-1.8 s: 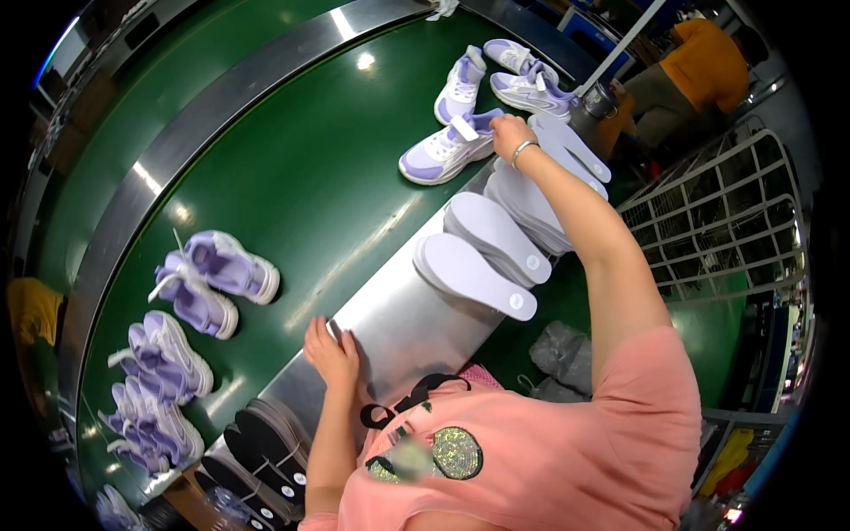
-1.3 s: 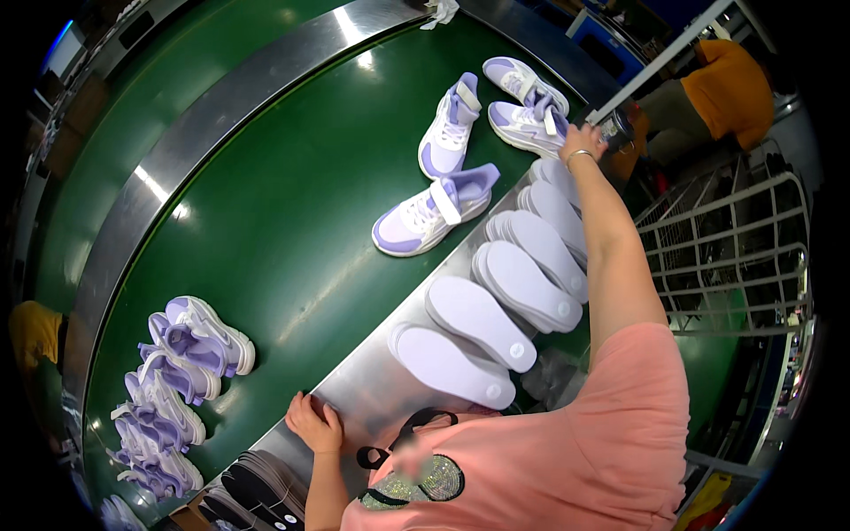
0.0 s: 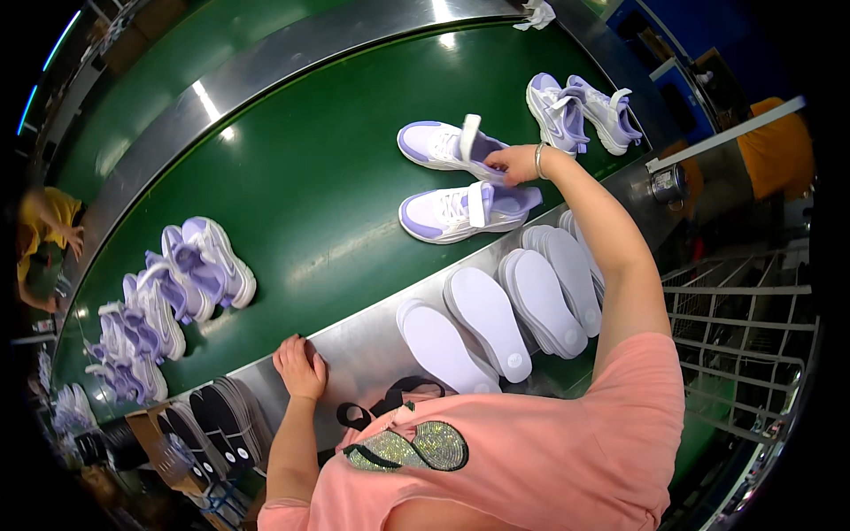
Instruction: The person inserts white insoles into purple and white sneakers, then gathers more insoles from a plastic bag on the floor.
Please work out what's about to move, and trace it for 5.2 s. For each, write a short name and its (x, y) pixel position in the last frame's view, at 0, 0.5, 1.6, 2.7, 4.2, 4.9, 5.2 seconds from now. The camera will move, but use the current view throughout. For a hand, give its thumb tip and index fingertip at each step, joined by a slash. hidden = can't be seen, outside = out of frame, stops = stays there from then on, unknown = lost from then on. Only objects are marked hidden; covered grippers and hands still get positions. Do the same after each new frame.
purple and white sneaker: (467, 212) (375, 222) (329, 360) (320, 355) (306, 366) (288, 377) (288, 377)
purple and white sneaker: (454, 147) (371, 163) (332, 373) (332, 373) (333, 364) (369, 367) (370, 363)
white insole: (448, 349) (448, 349) (464, 324) (342, 361) (322, 375) (295, 401) (295, 401)
white insole: (490, 321) (490, 321) (490, 321) (490, 321) (490, 321) (511, 292) (491, 407)
left hand: (317, 357)/(303, 340) (322, 347)/(307, 332) (305, 333)/(310, 330) (315, 359)/(308, 341) (290, 361)/(287, 341) (364, 326)/(359, 317) (362, 321)/(355, 315)
right hand: (502, 187)/(491, 173) (425, 210)/(438, 198) (456, 346)/(473, 332) (350, 386)/(350, 380) (363, 390)/(364, 376) (514, 309)/(533, 298) (476, 362)/(480, 362)

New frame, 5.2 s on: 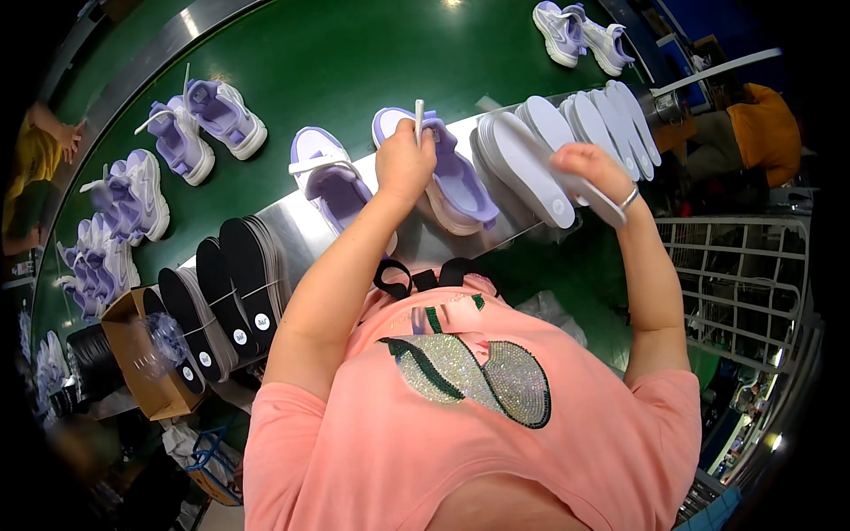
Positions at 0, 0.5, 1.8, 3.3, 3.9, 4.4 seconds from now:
purple and white sneaker: (335, 183) (335, 183) (335, 183) (335, 183) (335, 183) (374, 148)
purple and white sneaker: (438, 173) (439, 172) (448, 168) (452, 164) (457, 160) (429, 163)
white insole: (588, 194) (475, 186) (464, 160) hidden hidden hidden
left hand: (428, 131)/(415, 133) (433, 146)/(422, 132) (444, 141)/(431, 129) (450, 148)/(438, 131) (468, 149)/(443, 128) (428, 180)/(395, 134)
right hand: (557, 162)/(555, 172) (493, 214)/(496, 186) (478, 196)/(481, 195) (470, 190)/(473, 185) (502, 204)/(496, 196) (436, 242)/(438, 224)

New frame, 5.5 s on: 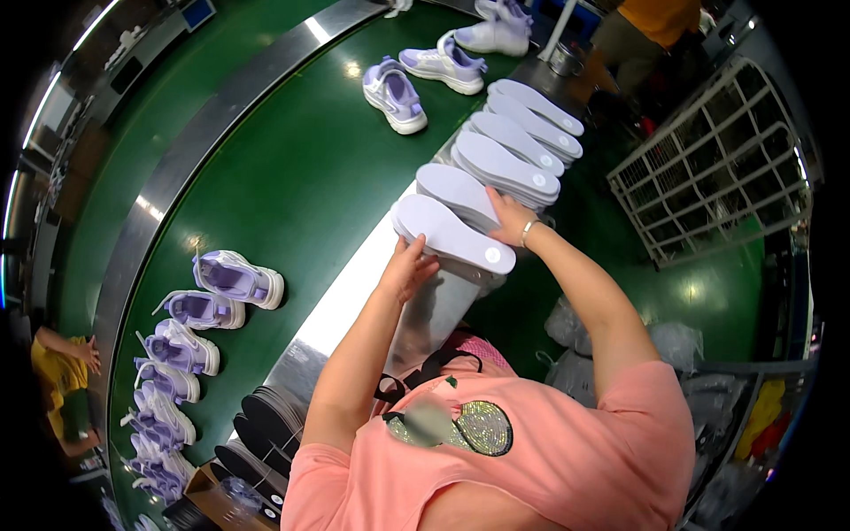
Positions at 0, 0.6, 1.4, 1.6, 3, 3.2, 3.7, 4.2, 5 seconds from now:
clear plastic bag of insoles: hidden hidden (491, 264) (491, 264) (457, 250) (476, 246) (473, 255) (467, 265) (469, 263)
white insole: hidden hidden hidden hidden hidden hidden (501, 265) (485, 275) (482, 253)
left hand: (421, 237)/(408, 236) (355, 349)/(346, 348) (379, 377)/(368, 373) (419, 381)/(405, 373) (437, 257)/(437, 254) (446, 231)/(445, 226) (468, 235)/(468, 229) (467, 244)/(466, 237) (475, 249)/(474, 242)
right hand: (493, 235)/(491, 188) (487, 237)/(436, 233) (742, 347)/(728, 326) (731, 315)/(719, 299) (488, 279)/(483, 279) (525, 276)/(520, 276) (499, 258)/(499, 257) (483, 282)/(481, 273) (470, 255)/(470, 256)

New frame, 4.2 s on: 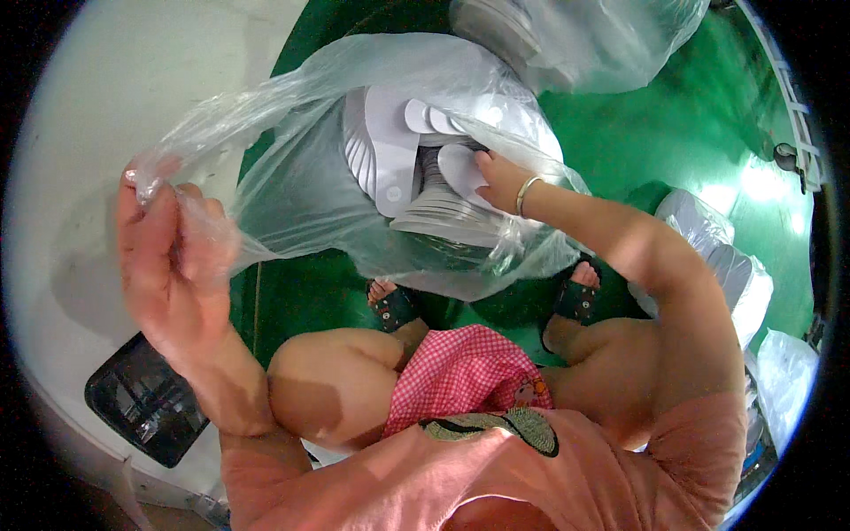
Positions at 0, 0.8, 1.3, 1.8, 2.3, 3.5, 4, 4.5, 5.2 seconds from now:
clear plastic bag of insoles: (398, 166) (392, 164) (411, 151) (416, 148) (413, 145) (421, 186) (411, 194) (410, 197) (431, 185)
white insole: (473, 179) (388, 140) (377, 141) (377, 141) (398, 152) (464, 204) (429, 193) (440, 230) (471, 240)
left hand: (156, 195)/(168, 147) (201, 198)/(213, 145) (204, 198)/(211, 152) (210, 187)/(222, 131) (209, 185)/(224, 143) (204, 282)/(188, 209) (213, 292)/(200, 230) (191, 222)/(188, 187) (222, 273)/(224, 247)
right hand: (481, 192)/(476, 166) (426, 126)/(431, 127) (496, 153)/(503, 108) (511, 176)/(505, 107) (466, 145)/(456, 128) (533, 208)/(515, 206) (456, 205)/(454, 190) (501, 258)/(501, 244) (517, 260)/(519, 253)

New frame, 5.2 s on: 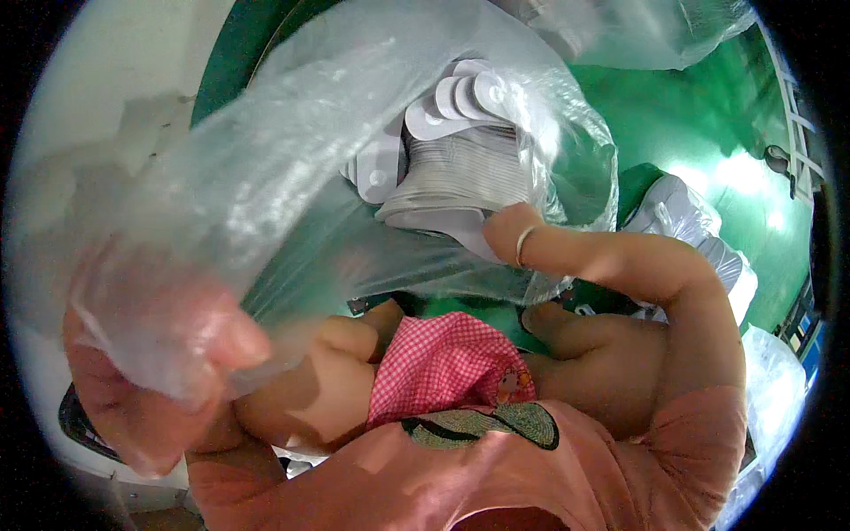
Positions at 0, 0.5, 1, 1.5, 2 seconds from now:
clear plastic bag of insoles: (405, 159) (400, 165) (390, 142) (382, 133) (367, 123)
bunch of white insoles: (458, 173) (458, 173) (458, 173) (458, 173) (437, 169)
left hand: (150, 307)/(152, 267) (142, 345)/(143, 247) (131, 304)/(155, 260) (150, 331)/(185, 276) (152, 295)/(202, 213)
right hand: (497, 240)/(500, 232) (497, 241)/(498, 236) (514, 251)/(515, 249) (500, 111)/(489, 72) (509, 167)/(497, 144)

